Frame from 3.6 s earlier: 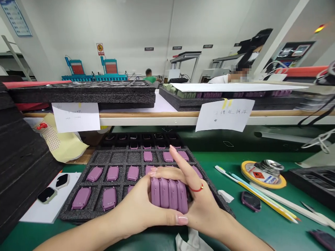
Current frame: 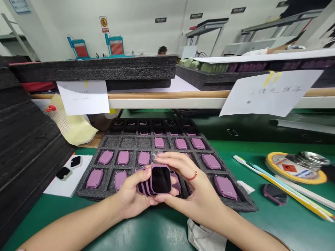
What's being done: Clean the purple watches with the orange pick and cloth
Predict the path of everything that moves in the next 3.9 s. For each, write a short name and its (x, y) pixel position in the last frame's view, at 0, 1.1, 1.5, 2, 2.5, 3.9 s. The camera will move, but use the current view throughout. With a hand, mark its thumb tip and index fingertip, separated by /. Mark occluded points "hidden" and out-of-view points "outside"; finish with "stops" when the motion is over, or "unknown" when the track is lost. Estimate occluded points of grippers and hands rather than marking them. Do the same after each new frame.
purple smartwatch: (161, 179) (162, 180) (161, 183) (162, 180) (141, 141) (143, 140)
purple smartwatch: (150, 183) (152, 183) (154, 180) (149, 184) (155, 187) (158, 211)
purple smartwatch: (144, 185) (145, 185) (148, 179) (145, 182) (147, 183) (149, 209)
purple smartwatch: (140, 185) (140, 184) (142, 178) (140, 179) (140, 180) (140, 206)
white cleaning cloth: (205, 237) (205, 237) (205, 237) (205, 237) (205, 237) (241, 236)
left hand: (151, 167)/(166, 173) (153, 170)/(166, 173) (158, 173)/(164, 170) (152, 169)/(159, 170) (159, 186)/(162, 173) (173, 214)/(165, 184)
right hand: (155, 193)/(158, 160) (189, 208)/(163, 198) (156, 194)/(154, 165) (162, 193)/(159, 166) (139, 141)/(139, 132) outside/(217, 230)

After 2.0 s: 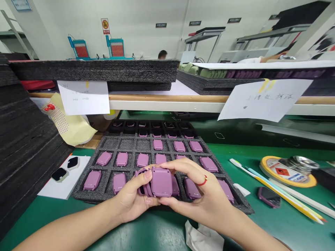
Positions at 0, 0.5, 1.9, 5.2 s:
purple smartwatch: (162, 182) (141, 142) stops
purple smartwatch: (149, 185) (155, 188) (158, 213) (173, 157)
purple smartwatch: (144, 183) (147, 184) (149, 211) hidden
purple smartwatch: (140, 181) (140, 182) (140, 208) hidden
white cleaning cloth: (203, 238) (203, 238) (232, 232) (324, 237)
left hand: (153, 171)/(159, 172) (160, 187)/(161, 175) (173, 216)/(165, 186) unknown
right hand: (161, 194)/(160, 168) (138, 142)/(139, 134) outside/(215, 232) (172, 179)/(180, 170)

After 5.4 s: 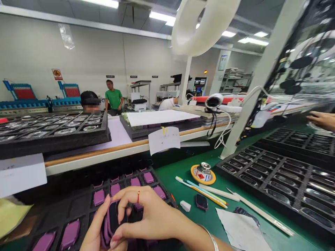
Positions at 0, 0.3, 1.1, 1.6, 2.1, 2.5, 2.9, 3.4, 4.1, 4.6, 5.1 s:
purple smartwatch: (115, 218) (118, 212) (118, 220) (117, 222) (116, 222) (117, 222) (119, 218) (131, 196) (79, 208) stops
purple smartwatch: (107, 225) (117, 221) (116, 229) (115, 232) (116, 233) (117, 234) (114, 233) (109, 217) (121, 224) (116, 226) (119, 231)
purple smartwatch: (103, 231) (106, 229) (97, 237) (97, 237) (95, 240) (98, 241) (96, 239) (90, 233) (92, 248) outside outside
left hand: (112, 198)/(116, 206) (114, 195)/(126, 208) (109, 196)/(122, 207) (107, 196)/(122, 210) (107, 198)/(123, 207) (110, 200)/(122, 214) (109, 197)/(122, 215) (102, 200)/(104, 206) (99, 210)/(113, 215) (91, 212)/(109, 226) (90, 211)/(115, 218)
right hand: (111, 242)/(121, 226) (113, 223)/(118, 222) (111, 246)/(107, 205) (109, 249)/(106, 204) (133, 233)/(116, 228) (115, 248)/(101, 222) (116, 238)/(112, 203) (122, 201)/(122, 185) (88, 186)/(85, 187) (101, 239)/(103, 239) outside/(101, 206)

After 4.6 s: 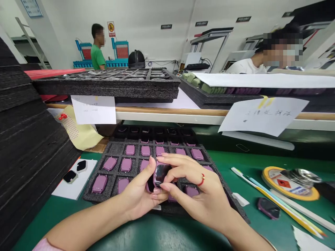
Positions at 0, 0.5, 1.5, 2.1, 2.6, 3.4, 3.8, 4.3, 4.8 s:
purple smartwatch: (161, 174) (165, 180) (165, 181) (166, 186) (166, 181) (114, 148) stops
purple smartwatch: (151, 181) (151, 183) (149, 184) (151, 178) (152, 184) (167, 209) (159, 176) (162, 177) (161, 179)
left hand: (156, 155)/(167, 172) (156, 154)/(175, 170) (157, 154)/(174, 172) (162, 165)/(165, 180) (160, 156)/(167, 179) (160, 165)/(182, 219) (154, 150)/(169, 168) (158, 151)/(175, 172) (154, 151)/(177, 172)
right hand: (162, 179)/(165, 180) (161, 192)/(167, 154) (194, 191)/(184, 183) (163, 192)/(159, 170) (167, 185)/(164, 163) (117, 144)/(117, 138) (158, 189)/(164, 179) (188, 164)/(191, 167) (161, 191)/(161, 161)

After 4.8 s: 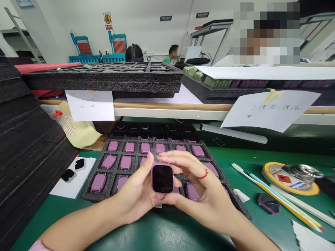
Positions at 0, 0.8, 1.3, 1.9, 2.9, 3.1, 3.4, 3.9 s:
purple smartwatch: (162, 178) (163, 181) (164, 181) (166, 184) (151, 143) (133, 135) stops
purple smartwatch: (269, 204) (269, 204) (269, 204) (269, 204) (269, 204) (269, 204) (269, 204) (278, 199)
left hand: (155, 150)/(179, 171) (152, 150)/(176, 176) (157, 151)/(178, 174) (163, 158)/(173, 178) (188, 206)/(184, 205) (182, 212)/(184, 212) (179, 203)/(183, 209) (184, 204)/(182, 207)
right hand: (163, 192)/(162, 160) (164, 197)/(163, 163) (195, 179)/(198, 168) (162, 195)/(159, 171) (148, 150)/(150, 140) (130, 138)/(132, 132) (131, 147)/(131, 139) (255, 186)/(253, 177)

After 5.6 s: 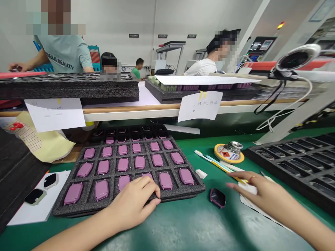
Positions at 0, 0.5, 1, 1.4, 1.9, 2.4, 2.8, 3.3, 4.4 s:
purple smartwatch: (217, 198) (204, 192) (185, 183) (141, 175) (143, 172) (143, 172) (142, 172) (143, 173) (145, 178)
left hand: (156, 198)/(158, 199) (159, 204)/(160, 200) (160, 186)/(160, 182) (140, 164)/(145, 176) (142, 164)/(147, 168) (143, 163)/(145, 169) (154, 186)/(151, 166) (154, 186)/(149, 164) (145, 185)/(153, 166)

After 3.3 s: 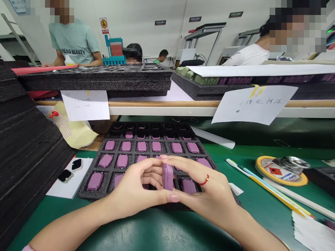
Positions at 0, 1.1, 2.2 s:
purple smartwatch: (167, 177) (171, 184) (170, 179)
left hand: (182, 196)/(173, 168) (169, 191)/(183, 174) (185, 213)/(173, 178)
right hand: (167, 181)/(161, 163) (163, 196)/(190, 186) (167, 187)/(191, 195)

